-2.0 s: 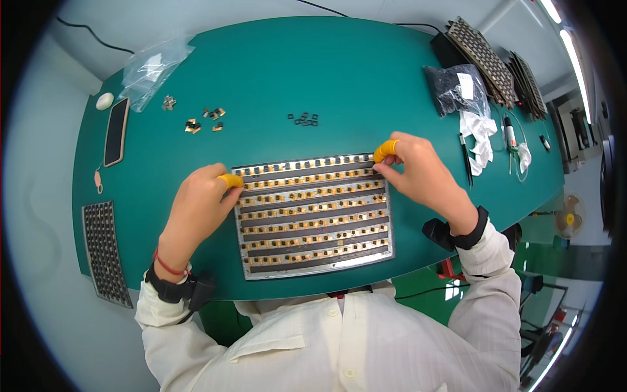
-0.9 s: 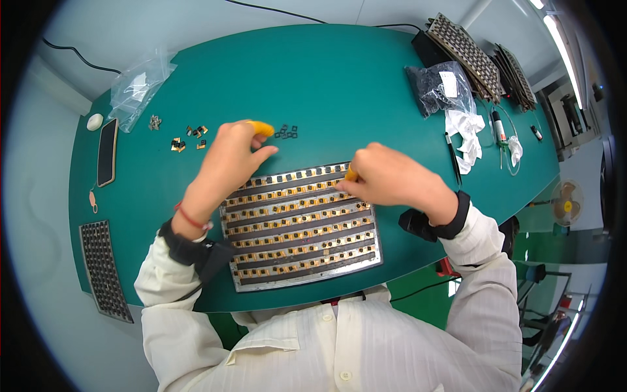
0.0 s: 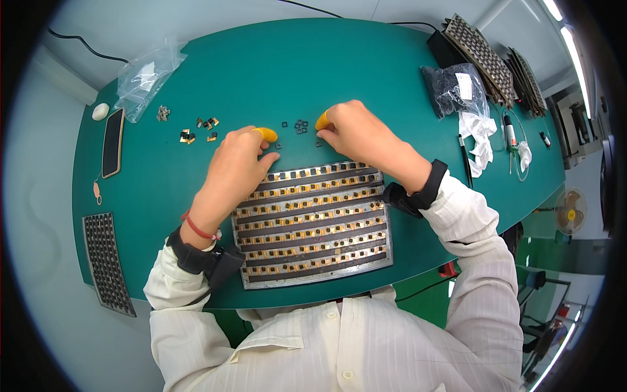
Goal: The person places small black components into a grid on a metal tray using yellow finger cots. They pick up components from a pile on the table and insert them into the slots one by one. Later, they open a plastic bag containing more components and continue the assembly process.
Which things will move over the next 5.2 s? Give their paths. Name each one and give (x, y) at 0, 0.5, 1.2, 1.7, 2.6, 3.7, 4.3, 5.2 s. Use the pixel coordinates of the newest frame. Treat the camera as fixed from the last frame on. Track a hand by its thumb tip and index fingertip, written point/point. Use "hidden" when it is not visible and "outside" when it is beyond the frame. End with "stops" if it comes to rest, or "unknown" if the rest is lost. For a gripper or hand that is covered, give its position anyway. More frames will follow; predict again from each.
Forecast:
small black square component: (278, 146) (277, 145) (242, 195) (246, 204) hidden hidden hidden hidden
small black square component: (318, 144) (321, 143) (324, 143) (363, 179) hidden hidden hidden hidden
small black square component: (284, 124) (284, 124) (284, 124) (284, 124) (284, 124) (284, 124) (283, 145) (255, 196)
small black square component: hidden hidden hidden hidden hidden hidden (312, 139) (341, 173)
left hand: (273, 153)/(268, 137) (272, 146)/(265, 143) (240, 200)/(236, 192) (251, 213)/(226, 224) (253, 213)/(229, 223) (264, 141)/(260, 134) (281, 147)/(271, 143) (255, 197)/(243, 193)
right hand: (325, 133)/(325, 127) (325, 146)/(329, 136) (328, 145)/(329, 136) (367, 182)/(368, 173) (358, 195)/(376, 197) (318, 144)/(318, 136) (321, 141)/(323, 130) (348, 173)/(348, 167)

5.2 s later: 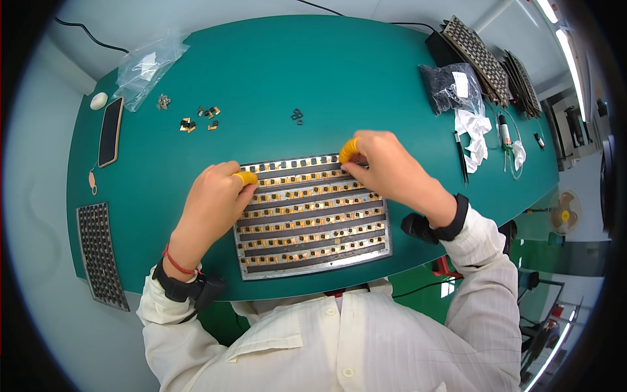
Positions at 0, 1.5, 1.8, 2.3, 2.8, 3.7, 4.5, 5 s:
small black square component: hidden hidden (279, 133) (279, 133) (269, 144) (264, 194) hidden hidden
small black square component: hidden hidden hidden (298, 128) (297, 128) (330, 173) hidden hidden
left hand: (255, 187)/(242, 182) (288, 134)/(279, 130) (265, 128)/(262, 122) (275, 135)/(271, 125) (266, 147)/(259, 140) (273, 200)/(245, 208) (291, 120)/(288, 106) (263, 128)/(264, 118)
right hand: (348, 164)/(348, 158) (329, 137)/(331, 125) (304, 127)/(307, 120) (315, 130)/(315, 122) (301, 128)/(303, 123) (337, 176)/(339, 169) (343, 151)/(343, 144) (309, 127)/(310, 116)

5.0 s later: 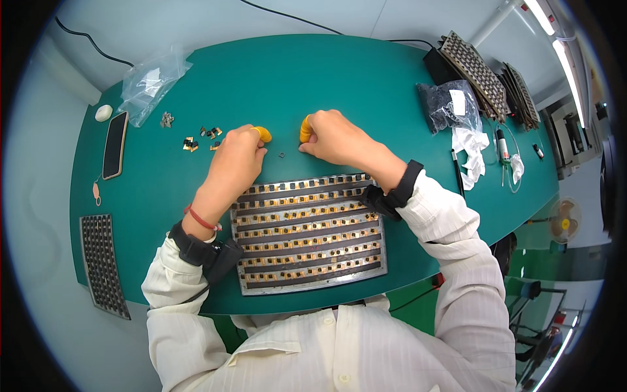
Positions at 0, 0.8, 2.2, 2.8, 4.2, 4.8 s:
small black square component: (281, 155) (282, 154) (275, 201) hidden hidden hidden
small black square component: hidden (310, 154) (320, 195) hidden hidden hidden
left hand: (263, 149)/(264, 139) (279, 157)/(273, 148) (272, 202)/(268, 196) (280, 218)/(253, 227) (254, 166)/(235, 159) (225, 163)/(201, 164)
right hand: (307, 149)/(309, 138) (327, 151)/(325, 144) (325, 198)/(335, 197) (319, 214)/(336, 215) unknown

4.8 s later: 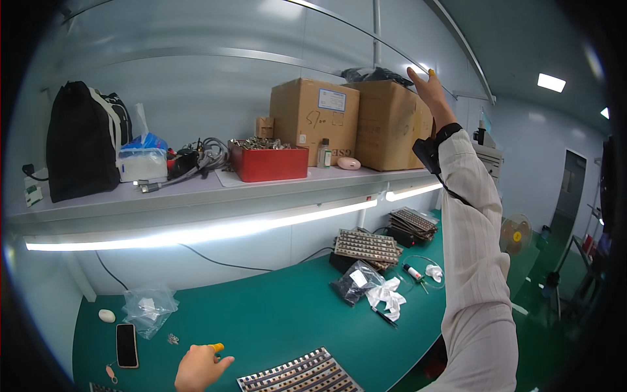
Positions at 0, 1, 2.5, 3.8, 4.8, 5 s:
clear zip bag of black components: (384, 75) (419, 51) (264, 321) (272, 314) (267, 336) (266, 336)
left hand: (232, 361)/(214, 365) (224, 357)/(215, 348) (250, 325)/(257, 331) (289, 357)/(280, 334) (264, 327)/(273, 338) (260, 327)/(270, 338)
right hand: (406, 68)/(431, 71) (452, 51)/(454, 53) (275, 311)/(275, 292) (290, 301)/(291, 301) (266, 337)/(268, 332) (262, 335)/(268, 333)

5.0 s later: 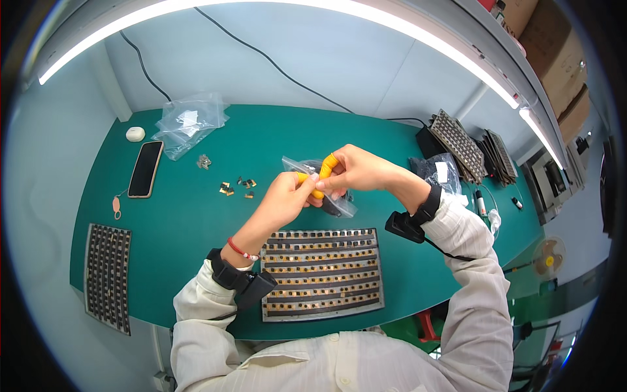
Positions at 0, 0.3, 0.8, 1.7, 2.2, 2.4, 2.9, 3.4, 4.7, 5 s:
clear zip bag of black components: (320, 188) (321, 184) (321, 172) (322, 122) (329, 143) stops
left hand: (318, 174)/(323, 193) (312, 172)/(321, 184) (289, 160)/(293, 172) (268, 137)/(275, 151) (291, 159)/(294, 171) (293, 166)/(296, 177) (292, 184)/(292, 180) (301, 217)/(301, 203) (289, 219)/(287, 211) (297, 218)/(293, 213)
right hand: (318, 186)/(325, 185) (314, 175)/(320, 180) (340, 146)/(345, 147) (340, 90)/(339, 93) (361, 163)/(365, 159) (357, 182)/(361, 175) (339, 197)/(327, 176) (363, 200)/(360, 189) (340, 222)/(340, 214) (340, 222)/(339, 214)

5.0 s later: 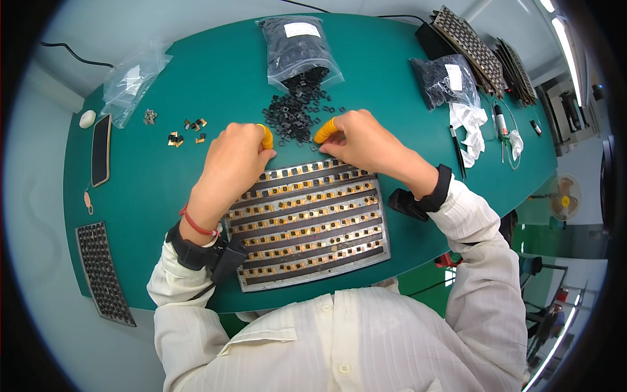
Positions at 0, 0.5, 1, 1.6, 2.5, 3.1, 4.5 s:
small black square component: (272, 150) (275, 171) (276, 199) hidden hidden hidden hidden
small black square component: (315, 149) (312, 147) (326, 176) hidden hidden hidden hidden
left hand: (267, 153)/(262, 147) (273, 168)/(266, 162) (279, 192)/(264, 188) (289, 207)/(263, 212) (285, 151)/(274, 149) (265, 146)/(260, 137) (292, 197)/(273, 197)
right hand: (324, 149)/(322, 139) (315, 150)/(318, 141) (331, 178)/(333, 169) (312, 202)/(326, 199) (321, 141)/(326, 130) (343, 136)/(340, 127) (306, 186)/(309, 175)

